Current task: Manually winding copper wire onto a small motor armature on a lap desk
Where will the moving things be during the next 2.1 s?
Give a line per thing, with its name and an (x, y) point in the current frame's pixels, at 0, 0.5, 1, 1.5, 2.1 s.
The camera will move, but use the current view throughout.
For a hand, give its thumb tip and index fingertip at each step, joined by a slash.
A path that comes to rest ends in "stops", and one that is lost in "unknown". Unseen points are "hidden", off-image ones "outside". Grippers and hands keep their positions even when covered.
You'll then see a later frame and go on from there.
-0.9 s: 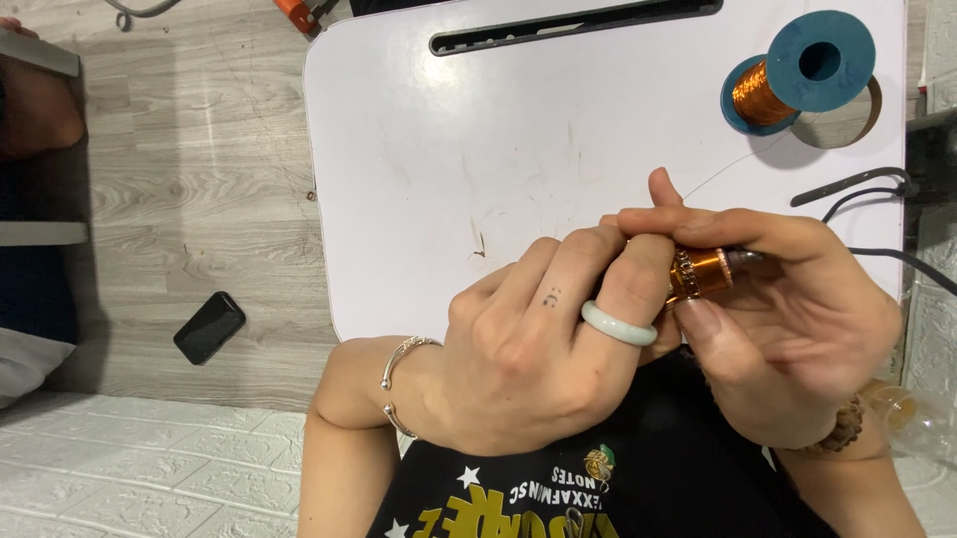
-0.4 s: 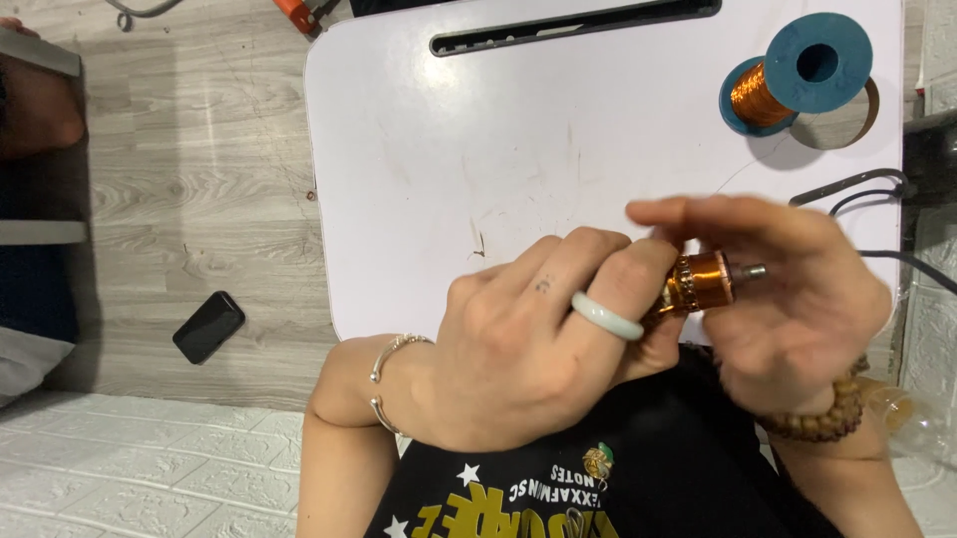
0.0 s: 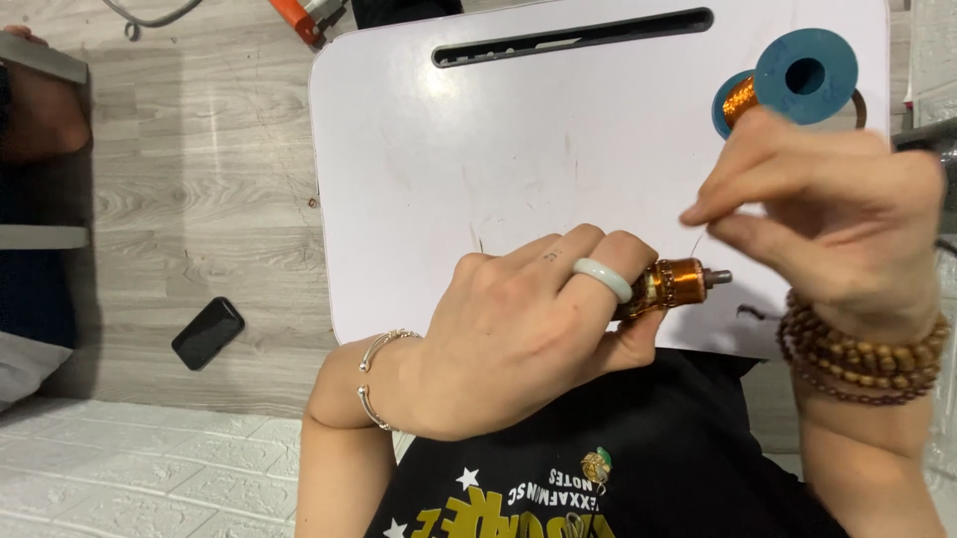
copper-wound motor armature: (646, 288) (602, 238) (597, 260) (583, 232) (572, 273)
thin copper wire strand: (697, 242) (701, 225) (682, 229) (657, 235) (648, 190)
left hand: (647, 293)/(626, 253) (628, 274)/(601, 224) (603, 277)/(591, 226) (579, 246)/(563, 221) (594, 308)/(579, 257)
right hand: (727, 234)/(714, 221) (723, 227)/(717, 222) (653, 231)/(595, 183) (697, 232)/(696, 213) (701, 162)/(688, 163)

